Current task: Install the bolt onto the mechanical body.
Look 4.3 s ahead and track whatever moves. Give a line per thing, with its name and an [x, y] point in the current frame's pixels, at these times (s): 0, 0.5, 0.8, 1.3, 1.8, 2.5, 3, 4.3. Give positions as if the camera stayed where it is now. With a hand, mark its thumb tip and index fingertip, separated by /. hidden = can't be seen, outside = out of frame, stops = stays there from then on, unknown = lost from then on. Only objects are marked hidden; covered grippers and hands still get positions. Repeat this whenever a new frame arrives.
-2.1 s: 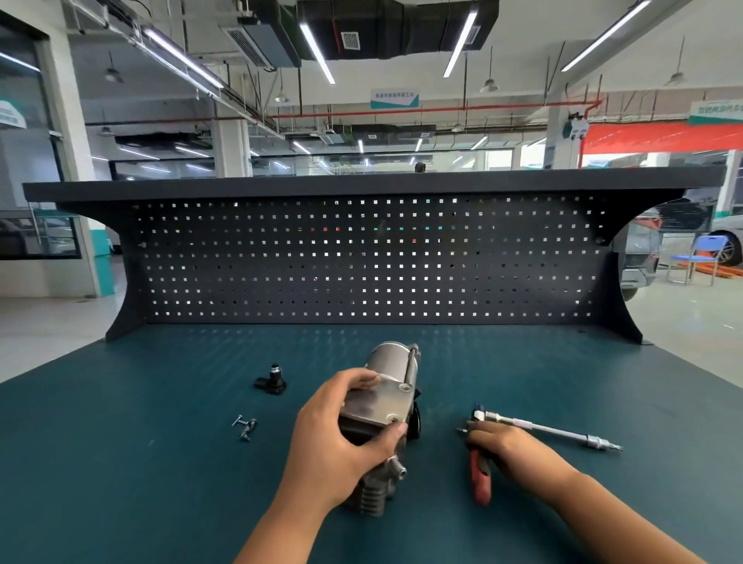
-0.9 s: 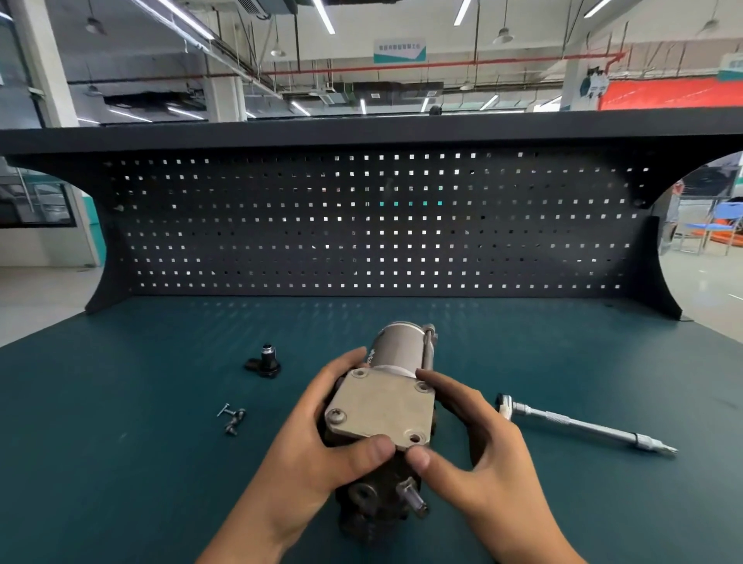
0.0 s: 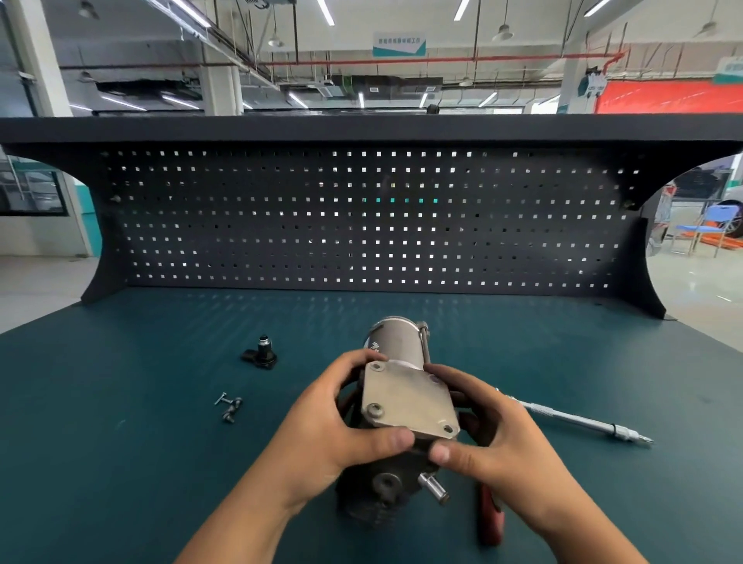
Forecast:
metal compressor body with silver cylinder: [397, 413] [430, 423] [421, 425] [391, 422] [380, 417] [378, 416] [370, 415] [370, 415]
small silver bolt: hidden hidden hidden hidden hidden hidden [224, 417] [466, 433]
left hand: [412, 455]/[394, 362] [480, 507]/[451, 381] [460, 528]/[449, 399] [418, 526]/[430, 409] [417, 534]/[443, 437] [326, 406]/[326, 393] [231, 425]/[220, 406] [451, 495]/[449, 398]
right hand: [420, 469]/[416, 373] [475, 516]/[466, 411] [460, 546]/[459, 431] [408, 557]/[421, 443] [417, 550]/[438, 434] [388, 515]/[414, 436] [393, 518]/[414, 433] [454, 439]/[461, 443]

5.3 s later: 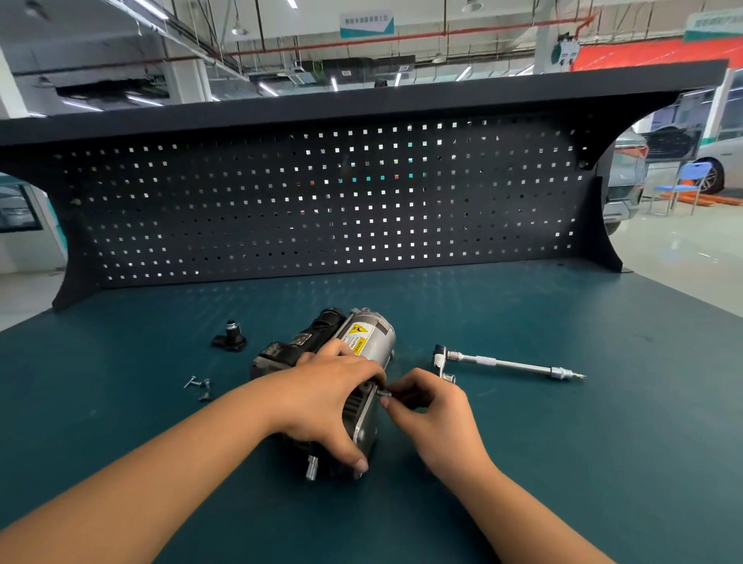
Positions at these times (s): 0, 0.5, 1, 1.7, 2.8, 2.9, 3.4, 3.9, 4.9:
metal compressor body with silver cylinder: [331, 378] [331, 378] [331, 378] [331, 378] [311, 380] [312, 379] [307, 381] [289, 364] [281, 373]
left hand: [369, 464]/[390, 378] [369, 463]/[387, 374] [374, 464]/[392, 363] [375, 463]/[392, 365] [324, 445]/[280, 367] [325, 444]/[283, 370] [293, 430]/[278, 378] [233, 389]/[240, 362] [229, 415]/[229, 376]
right hand: [379, 399]/[386, 401] [373, 394]/[378, 395] [375, 395]/[374, 389] [376, 381]/[385, 411] [316, 429]/[332, 431] [310, 430]/[330, 437] [293, 493]/[307, 437] [248, 437]/[287, 392] [267, 428]/[261, 357]

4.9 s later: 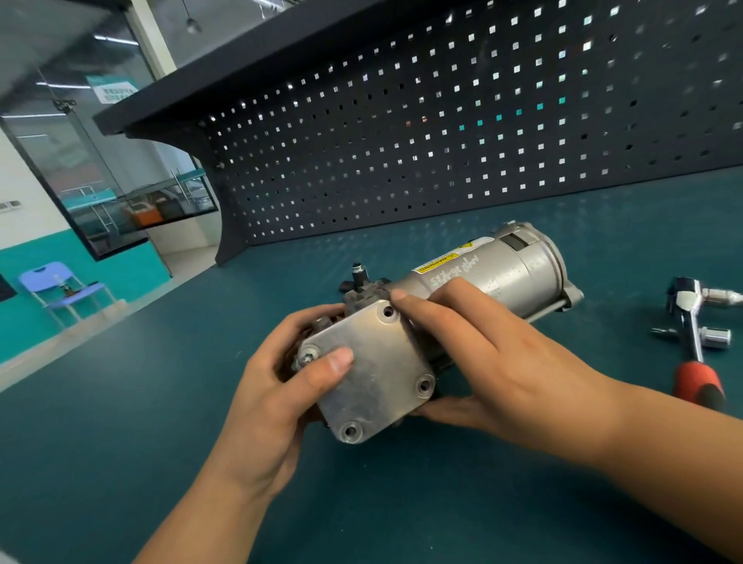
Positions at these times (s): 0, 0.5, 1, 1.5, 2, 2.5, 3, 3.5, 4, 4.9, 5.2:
metal compressor body with silver cylinder: [424, 320] [419, 320] [421, 323] [431, 325] [486, 348] [494, 346] [486, 353] stops
small silver bolt: hidden hidden hidden hidden hidden hidden [551, 419] [545, 417] [549, 418] [540, 403] [539, 403]
left hand: [360, 376]/[357, 320] [347, 379]/[350, 327] [345, 375]/[352, 327] [368, 378]/[361, 323] [498, 482]/[449, 365] [514, 474]/[455, 371] [516, 477]/[456, 368] [514, 475]/[451, 366] [510, 467]/[449, 366] [511, 473]/[446, 362] [509, 470]/[443, 360]
right hand: [410, 394]/[396, 297] [390, 384]/[380, 314] [404, 391]/[396, 305] [404, 419]/[423, 331] [504, 419]/[508, 378] [584, 369]/[549, 355] [528, 418]/[558, 443] [513, 408]/[551, 427] [524, 409]/[553, 427] [530, 381]/[545, 419] [543, 369]/[566, 426]

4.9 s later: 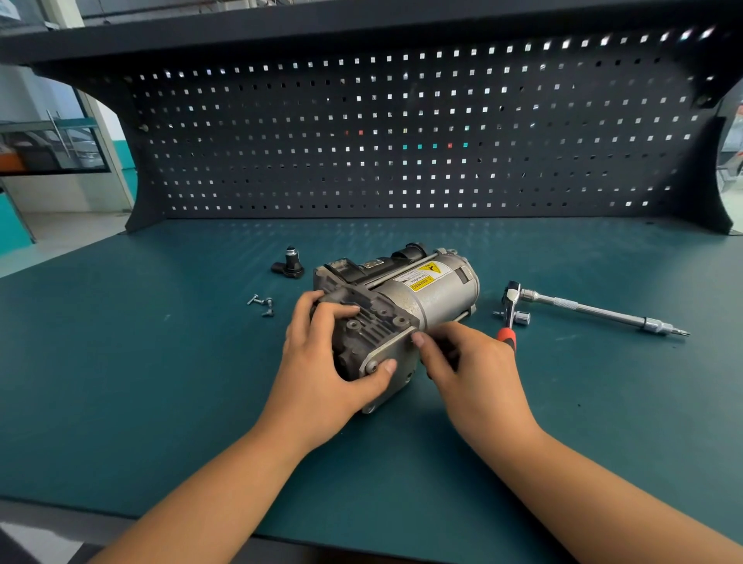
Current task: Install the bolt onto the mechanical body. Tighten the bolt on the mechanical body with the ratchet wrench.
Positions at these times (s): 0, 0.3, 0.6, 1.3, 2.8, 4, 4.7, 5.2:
red-handled ratchet wrench with extension bar: [532, 295] [532, 295] [532, 295] [532, 295] [532, 295] [700, 255] [670, 290] [655, 297]
small silver bolt: [418, 336] [417, 336] [418, 337] hidden [496, 289] stops
left hand: [397, 371]/[365, 310] [396, 370]/[363, 310] [396, 369]/[364, 310] [395, 369]/[362, 310] [442, 380]/[468, 256] [525, 273]/[473, 288] [484, 270]/[464, 292] [450, 271]/[429, 299]
right hand: [415, 326]/[421, 350] [423, 318]/[432, 355] [430, 310]/[422, 348] [412, 326]/[430, 365] [527, 353]/[479, 335] outside [687, 133]/[710, 162] [657, 145]/[664, 182]

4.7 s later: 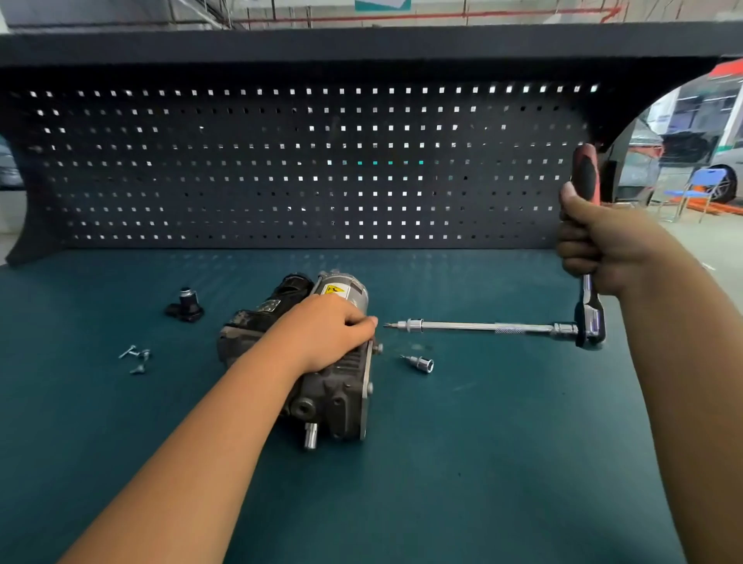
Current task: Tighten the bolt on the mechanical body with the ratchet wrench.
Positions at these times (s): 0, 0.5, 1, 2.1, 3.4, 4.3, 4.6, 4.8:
red-handled ratchet wrench with extension bar: [564, 331] [545, 342] [524, 351] [522, 359] [515, 378] [518, 373] [525, 366] [529, 379]
small silver bolt: [377, 348] [377, 348] [377, 348] [377, 348] [327, 354] [333, 364] [329, 358] [324, 363]
left hand: [374, 318]/[358, 341] [335, 321]/[317, 351] [330, 325]/[329, 354] [343, 321]/[338, 355] [478, 364]/[476, 367] [471, 359]/[462, 364] [485, 352]/[464, 358] [479, 362]/[466, 369]
right hand: [555, 183]/[577, 212] [527, 194]/[538, 230] [499, 213]/[512, 247] [498, 237]/[508, 266] [493, 253]/[498, 279] [539, 251]/[559, 280] [503, 334]/[497, 336] [531, 299]/[520, 295]

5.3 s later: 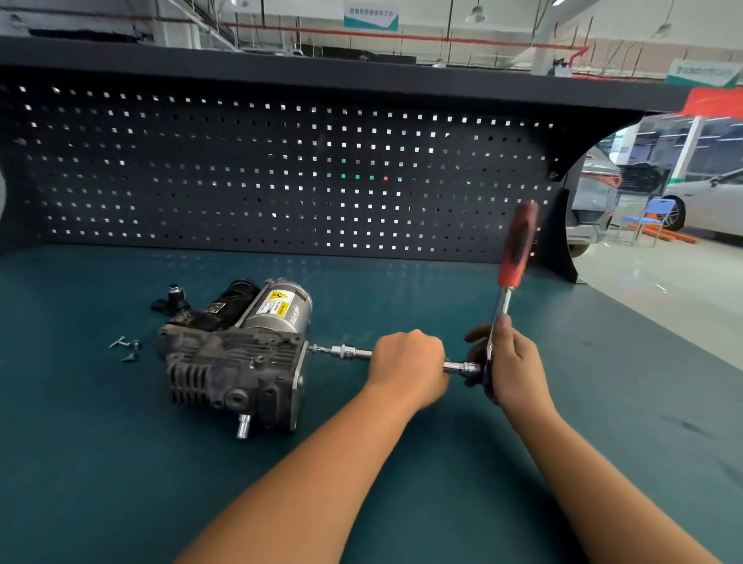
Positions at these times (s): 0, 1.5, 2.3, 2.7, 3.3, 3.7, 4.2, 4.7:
red-handled ratchet wrench with extension bar: [472, 370] [470, 370] [467, 351] [470, 361] [468, 363] [468, 361] [464, 362] [460, 352]
left hand: [433, 354]/[425, 365] [446, 349]/[428, 361] [433, 342]/[423, 351] [449, 336]/[428, 351] [445, 340]/[430, 353] [444, 349]/[431, 358] [438, 353]/[427, 362] [433, 347]/[427, 356]
right hand: [496, 309]/[466, 341] [479, 339]/[462, 355] [473, 360]/[473, 338] [476, 335]/[472, 354] [478, 336]/[469, 353] [476, 334]/[469, 358] [471, 350]/[466, 347] [471, 368]/[468, 339]

